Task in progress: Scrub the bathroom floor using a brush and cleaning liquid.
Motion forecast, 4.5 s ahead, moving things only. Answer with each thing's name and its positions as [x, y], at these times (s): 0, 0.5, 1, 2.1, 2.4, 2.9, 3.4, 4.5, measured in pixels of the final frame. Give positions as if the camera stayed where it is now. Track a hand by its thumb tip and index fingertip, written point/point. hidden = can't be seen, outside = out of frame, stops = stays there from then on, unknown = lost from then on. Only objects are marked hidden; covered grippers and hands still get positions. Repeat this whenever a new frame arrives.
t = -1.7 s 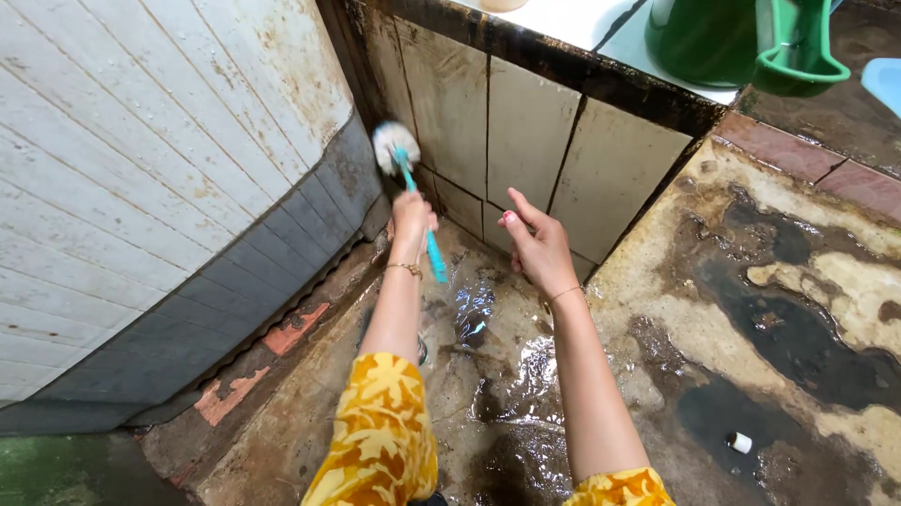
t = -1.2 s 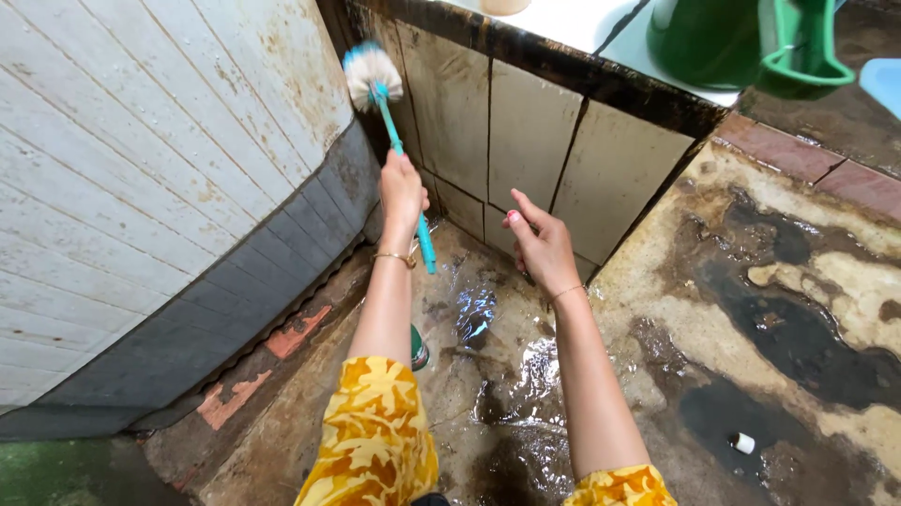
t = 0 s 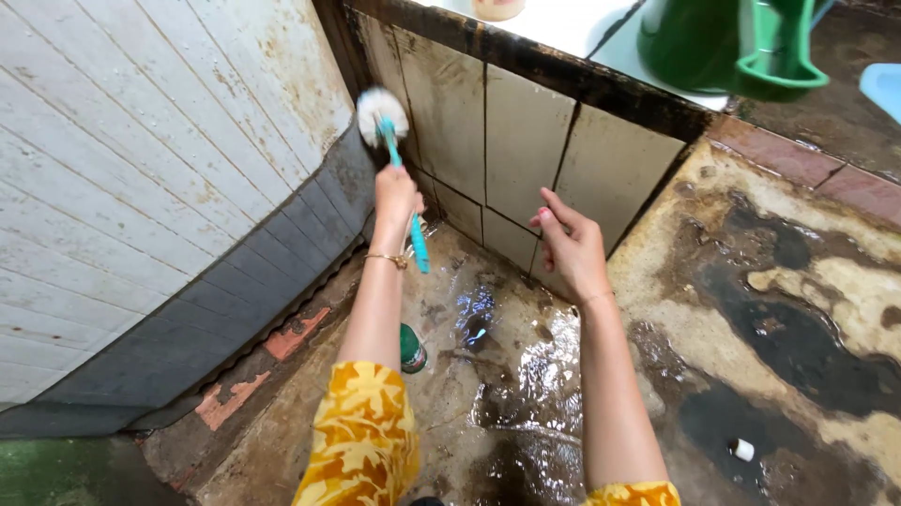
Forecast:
turquoise toilet brush with white bristles: [397, 164] [417, 180] [426, 190] [411, 153] [420, 158] [411, 119] [453, 208] [520, 234]
left hand: [402, 168]/[408, 178] [423, 184]/[430, 182] [429, 194]/[437, 198] [414, 154]/[420, 156] [429, 169]/[436, 167] [417, 123]/[425, 136] [461, 210]/[467, 219] [537, 248]/[538, 248]
right hand: [542, 213]/[541, 190] [548, 217]/[548, 197] [545, 217]/[545, 196] [553, 208]/[554, 188] [555, 211]/[555, 191] [574, 200]/[574, 178] [607, 195]/[605, 170] [716, 204]/[712, 174]

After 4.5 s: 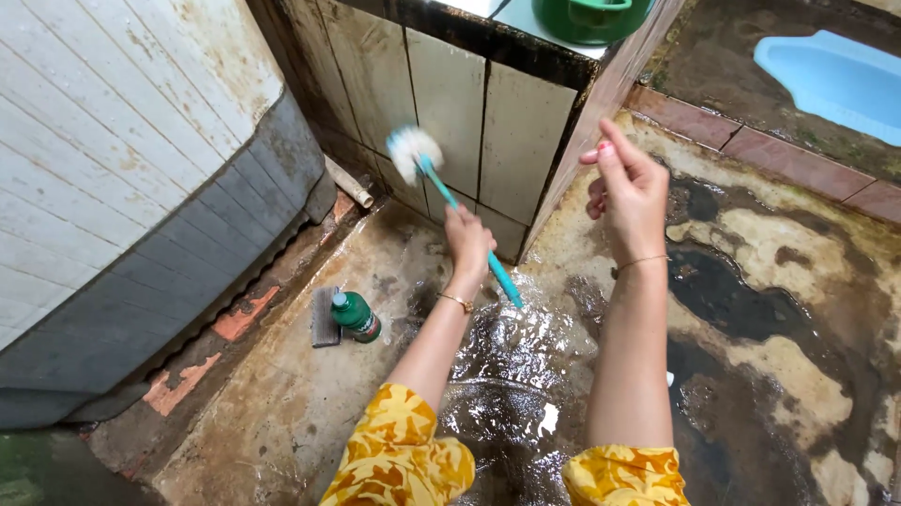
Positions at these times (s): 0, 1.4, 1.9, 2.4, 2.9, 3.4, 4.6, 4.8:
turquoise toilet brush with white bristles: [452, 201] [498, 210] [611, 286] [591, 205] [586, 201] [563, 213] [550, 249] [565, 228]
left hand: [469, 213]/[470, 214] [518, 230]/[515, 220] [556, 304]/[556, 294] [472, 274]/[476, 260] [486, 265]/[489, 256] [456, 268]/[457, 256] [432, 279]/[433, 264] [428, 278]/[431, 262]
right hand: [603, 149]/[600, 124] [564, 225]/[558, 226] [605, 341]/[609, 310] [580, 238]/[584, 217] [566, 262]/[571, 241] [543, 276]/[554, 249] [542, 274]/[541, 268] [549, 267]/[563, 246]

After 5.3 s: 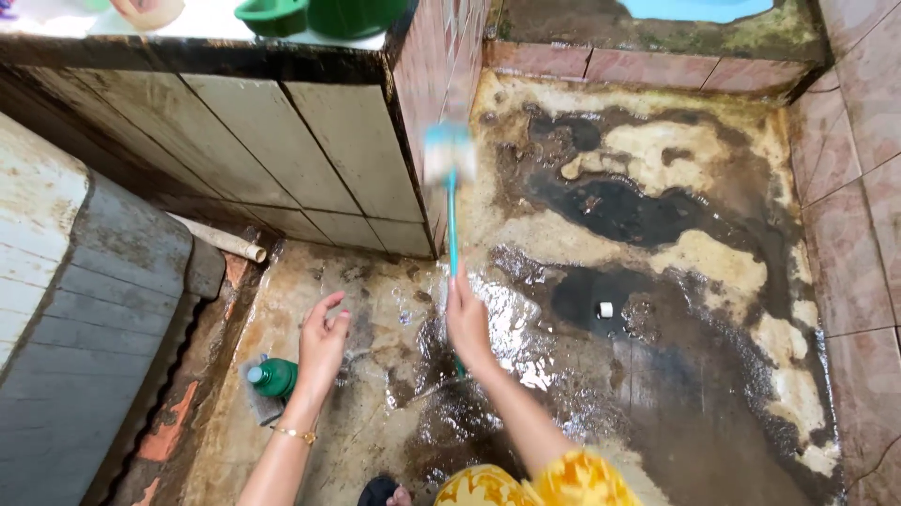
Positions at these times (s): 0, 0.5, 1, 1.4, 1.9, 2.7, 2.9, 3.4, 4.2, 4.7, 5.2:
turquoise toilet brush with white bristles: [453, 236] [450, 244] [444, 224] [450, 182] [454, 241] [458, 215] [458, 260] [452, 266] [459, 209] [451, 229] [475, 252]
right hand: [453, 279]/[457, 256] [449, 286]/[454, 260] [445, 269]/[450, 241] [452, 233]/[448, 211] [458, 279]/[463, 255] [456, 271]/[463, 243] [456, 280]/[455, 279] [452, 272]/[453, 264] [454, 247]/[445, 246] [448, 278]/[455, 251] [484, 311]/[486, 284]

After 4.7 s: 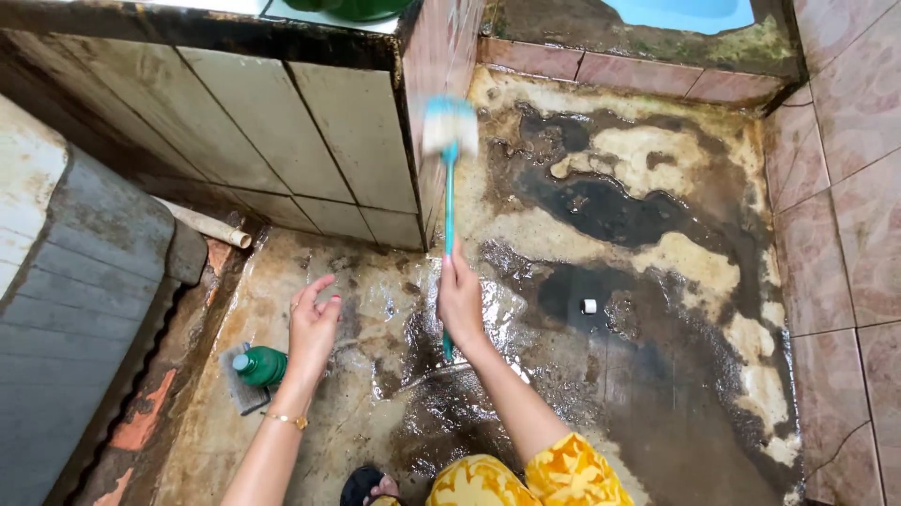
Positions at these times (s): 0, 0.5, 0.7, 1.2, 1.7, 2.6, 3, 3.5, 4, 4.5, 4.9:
turquoise toilet brush with white bristles: [449, 215] [472, 239] [475, 223] [462, 226] [451, 249] [441, 225] [463, 263] [484, 271] [470, 267] [494, 266] [489, 275]
green bottle of cleaning liquid: [263, 367] [263, 367] [263, 367] [263, 367] [263, 367] [263, 367] [263, 367] [263, 367] [263, 367] [280, 379] [323, 366]
left hand: [335, 299]/[333, 279] [326, 294]/[321, 273] [316, 289]/[310, 267] [309, 293]/[300, 270] [304, 299]/[293, 277] [316, 308]/[308, 286] [327, 313]/[321, 293] [361, 307]/[355, 288] [340, 392]/[319, 398] [321, 370]/[275, 359] [339, 338]/[336, 326]
right hand: [444, 265]/[452, 238] [479, 298]/[482, 271] [483, 282]/[489, 249] [486, 285]/[480, 250] [491, 295]/[474, 259] [478, 273]/[463, 245] [493, 295]/[479, 269] [517, 301]/[499, 274] [499, 289]/[482, 263] [535, 295]/[512, 263] [519, 300]/[507, 277]

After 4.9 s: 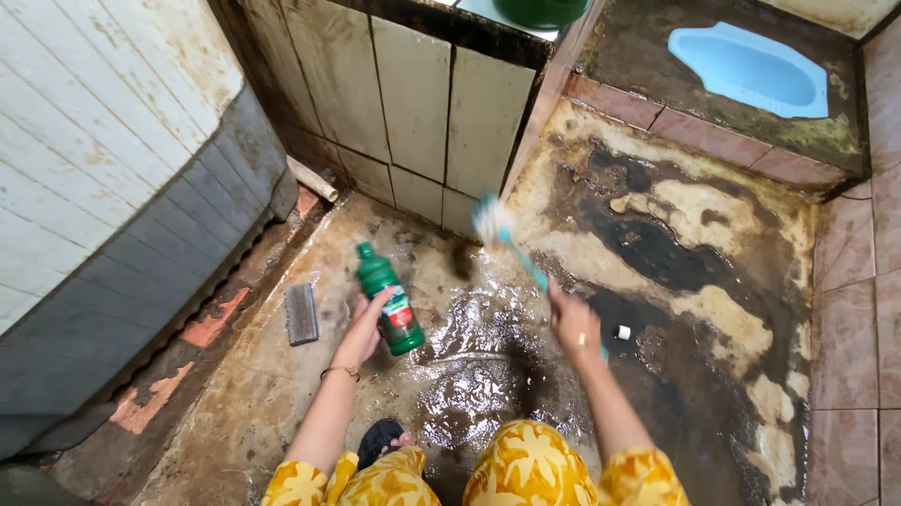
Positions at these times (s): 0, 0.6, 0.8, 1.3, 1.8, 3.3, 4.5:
turquoise toilet brush with white bristles: [534, 271] [562, 337] [550, 303] [526, 276] [498, 258] [532, 200] [391, 147]
green bottle of cleaning liquid: [390, 299] [505, 235] [486, 234] [403, 196] [356, 232] [357, 222] [241, 242]
left hand: [392, 292]/[388, 284] [490, 208]/[490, 213] [463, 202]/[461, 208] [407, 187]/[376, 182] [387, 246]/[347, 237] [389, 243]/[348, 230] [369, 251]/[326, 253]
right hand: [556, 301]/[550, 277] [569, 375]/[574, 358] [567, 340]/[565, 313] [549, 291]/[530, 266] [519, 273]/[508, 254] [552, 250]/[553, 229] [424, 176]/[422, 167]

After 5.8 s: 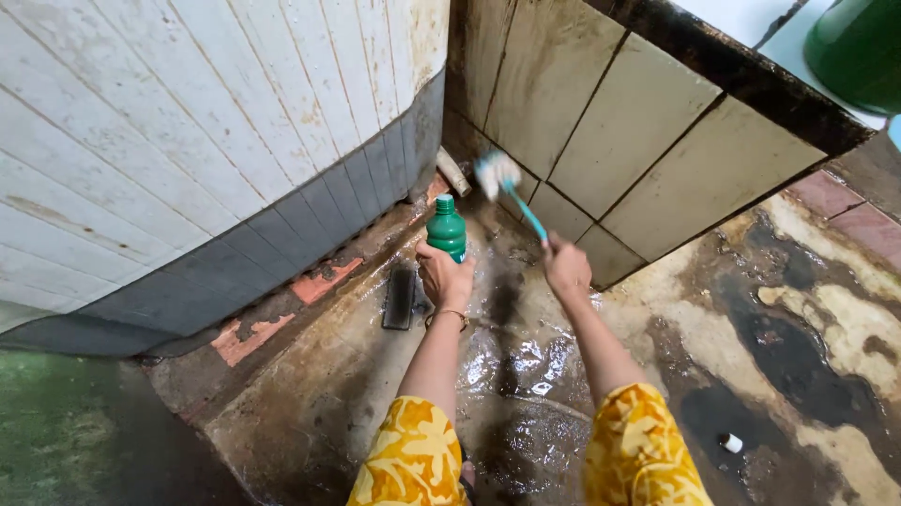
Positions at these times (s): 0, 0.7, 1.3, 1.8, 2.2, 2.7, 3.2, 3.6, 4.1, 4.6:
turquoise toilet brush with white bristles: [532, 219] [510, 157] [503, 167] [505, 209] [566, 262] [554, 244] [687, 414] [652, 377] [685, 318] [682, 317]
green bottle of cleaning liquid: [446, 242] [447, 239] [444, 238] [454, 240] [452, 233] [460, 230] [504, 238] [599, 283] [567, 272] [514, 266]
left hand: [472, 257]/[429, 243] [471, 256]/[428, 242] [471, 255]/[425, 241] [481, 254]/[436, 238] [479, 253]/[436, 240] [486, 247]/[442, 233] [519, 252]/[484, 210] [630, 285]/[611, 284] [595, 269]/[567, 260] [542, 269]/[496, 250]
right hand: [543, 239]/[545, 234] [514, 202]/[515, 200] [512, 205]/[504, 213] [515, 230]/[511, 237] [574, 279]/[580, 280] [564, 262]/[566, 270] [688, 403]/[699, 406] [656, 389]/[669, 399] [690, 345]/[691, 330] [691, 337]/[688, 332]

